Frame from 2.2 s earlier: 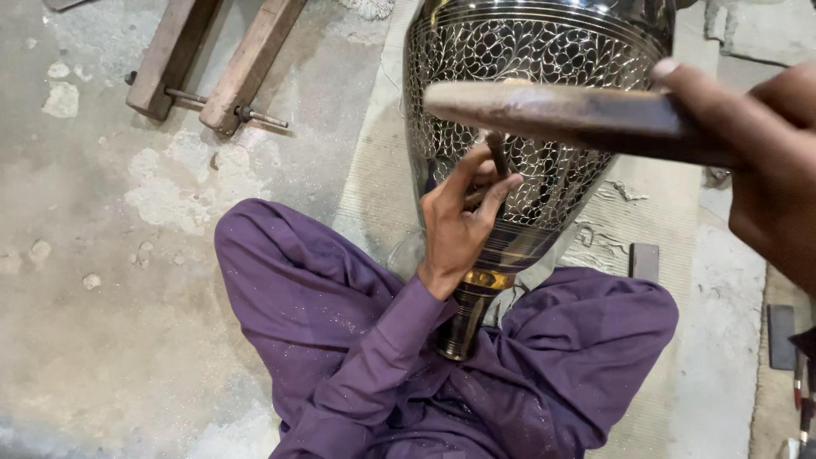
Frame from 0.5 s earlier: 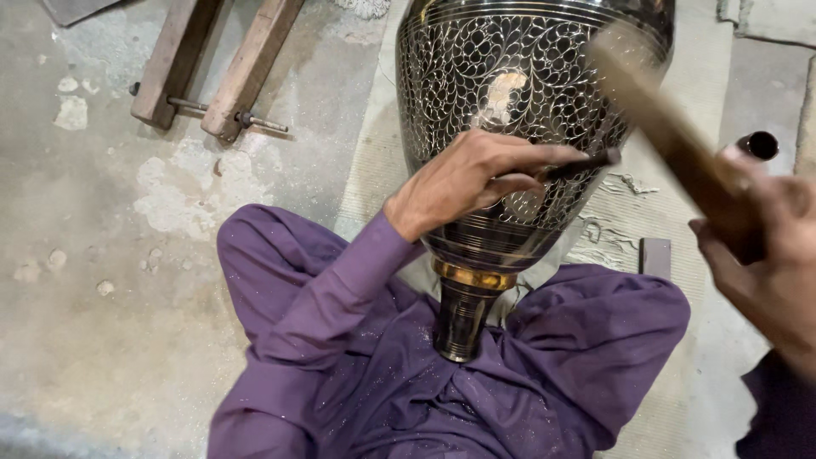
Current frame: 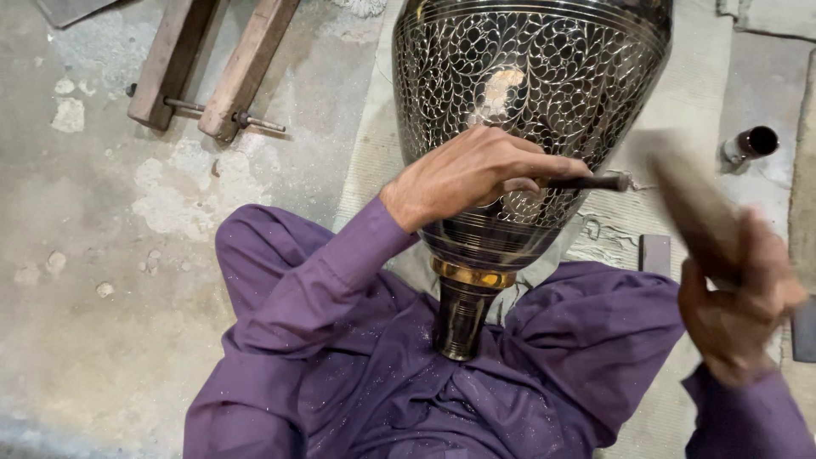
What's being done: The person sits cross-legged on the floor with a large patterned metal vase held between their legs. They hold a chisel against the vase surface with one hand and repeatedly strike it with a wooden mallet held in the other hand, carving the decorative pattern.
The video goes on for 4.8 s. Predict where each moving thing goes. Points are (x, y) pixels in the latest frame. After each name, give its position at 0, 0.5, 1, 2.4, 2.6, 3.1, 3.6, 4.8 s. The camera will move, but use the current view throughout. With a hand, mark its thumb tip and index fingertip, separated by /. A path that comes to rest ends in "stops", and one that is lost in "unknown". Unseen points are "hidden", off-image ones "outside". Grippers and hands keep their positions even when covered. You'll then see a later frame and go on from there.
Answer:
wooden mallet stick: (695, 210) (733, 111) (654, 87) (652, 57) (627, 61) (736, 77) (645, 107) (741, 258)
dark metal chisel: (576, 182) (552, 152) (512, 147) (509, 146) (527, 140) (544, 143) (548, 148) (588, 180)
left hand: (539, 195)/(587, 169) (527, 178)/(551, 137) (515, 172)/(511, 131) (519, 170)/(507, 129) (522, 166)/(521, 125) (526, 173)/(539, 124) (529, 178)/(542, 131) (548, 181)/(594, 162)
right hand: (707, 256)/(753, 217) (738, 204)/(750, 162) (757, 145)/(768, 79) (729, 139)/(704, 62) (717, 135)/(691, 60) (733, 169)/(735, 105) (729, 177)/(748, 122) (680, 254)/(712, 239)

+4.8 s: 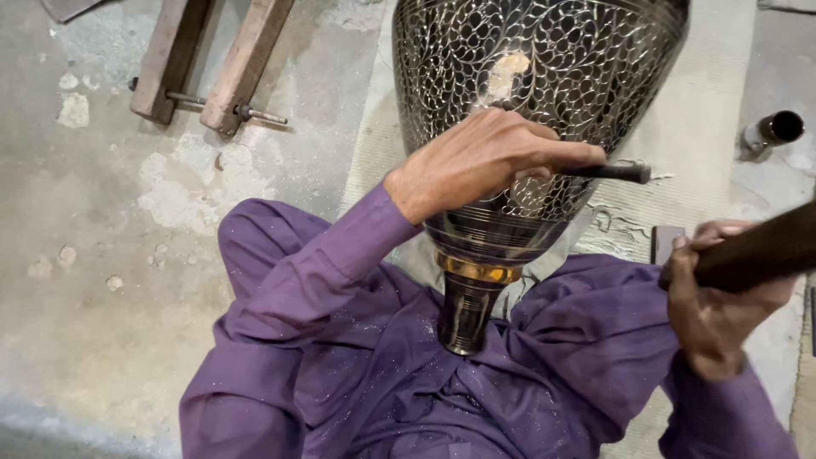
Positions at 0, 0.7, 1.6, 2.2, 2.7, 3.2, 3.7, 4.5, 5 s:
wooden mallet stick: (759, 252) (712, 109) (740, 182) (784, 68) (773, 49) (692, 75) (700, 106) (718, 22) (711, 44)
dark metal chisel: (597, 171) (565, 137) (604, 149) (557, 123) (536, 123) (551, 127) (565, 127) (508, 133) (535, 118)
left hand: (555, 172)/(603, 152) (541, 164)/(569, 118) (561, 172)/(614, 128) (538, 150)/(553, 100) (540, 156)/(533, 104) (541, 149)/(550, 100) (548, 154)/(564, 108) (524, 150)/(506, 106) (528, 145)/(528, 101)
right hand: (693, 247)/(728, 232) (772, 213)/(779, 197) (746, 245)/(776, 204) (798, 172)/(767, 113) (760, 155)/(790, 88) (775, 160)/(792, 94) (801, 176)/(807, 113) (751, 93)/(730, 12) (758, 105)/(745, 28)

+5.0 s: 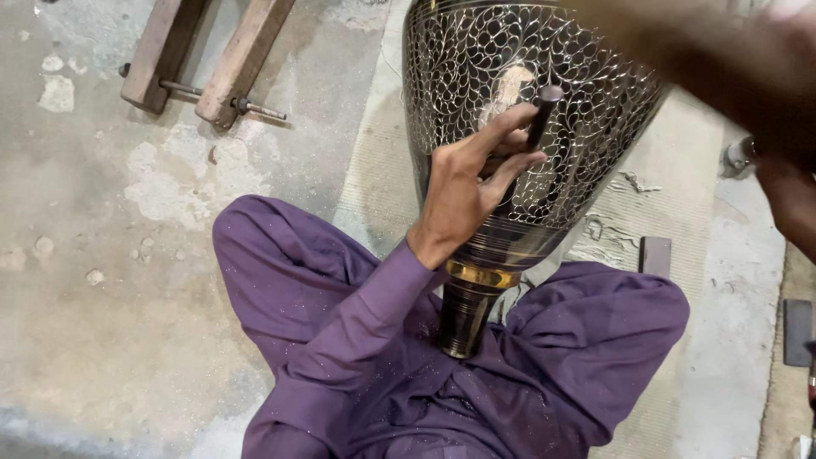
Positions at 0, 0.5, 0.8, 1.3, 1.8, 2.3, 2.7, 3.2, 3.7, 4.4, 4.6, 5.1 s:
wooden mallet stick: (708, 64) (739, 156) (695, 167) (684, 194) (745, 104) (642, 74) (749, 39) (697, 46) (644, 58) (681, 75) (642, 74) (712, 82)
dark metal chisel: (538, 126) (580, 139) (593, 165) (590, 169) (523, 114) (528, 119) (534, 110) (532, 122) (535, 128) (541, 133) (537, 134) (539, 142)
left hand: (529, 152)/(533, 109) (550, 167)/(583, 121) (551, 180)/(604, 148) (551, 162)/(604, 150) (526, 142)/(524, 89) (525, 141)/(525, 94) (527, 141)/(529, 92) (525, 151)/(527, 106) (525, 158)/(529, 109) (527, 164)/(534, 112) (526, 163)/(533, 114) (523, 173)/(538, 121)
right hand: (748, 125)/(741, 51) (749, 210)/(784, 147) (730, 248)/(775, 189) (670, 268)/(711, 225) (746, 205)/(787, 152) (750, 124)/(757, 60) (746, 122)/(738, 54) (761, 124)/(746, 56) (740, 136)/(722, 63) (740, 149)/(719, 70) (735, 155)/(728, 72) (735, 157)/(744, 73)

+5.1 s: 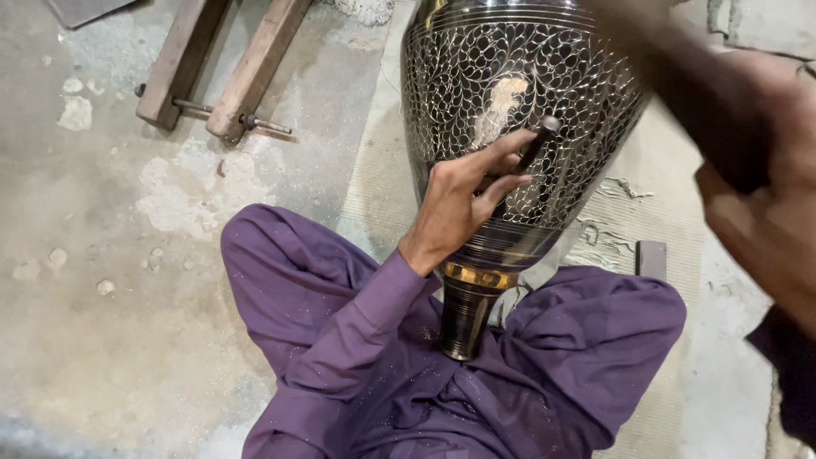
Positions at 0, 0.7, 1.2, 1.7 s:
wooden mallet stick: (689, 89) (647, 140) (741, 135) (731, 153)
dark metal chisel: (532, 149) (522, 147) (534, 126) (561, 153)
left hand: (518, 180)/(530, 130) (517, 164)/(528, 133) (523, 155)/(537, 104) (531, 173)/(576, 135)
right hand: (716, 159)/(717, 80) (736, 213)/(740, 161) (691, 252)/(760, 191) (727, 232)/(763, 161)

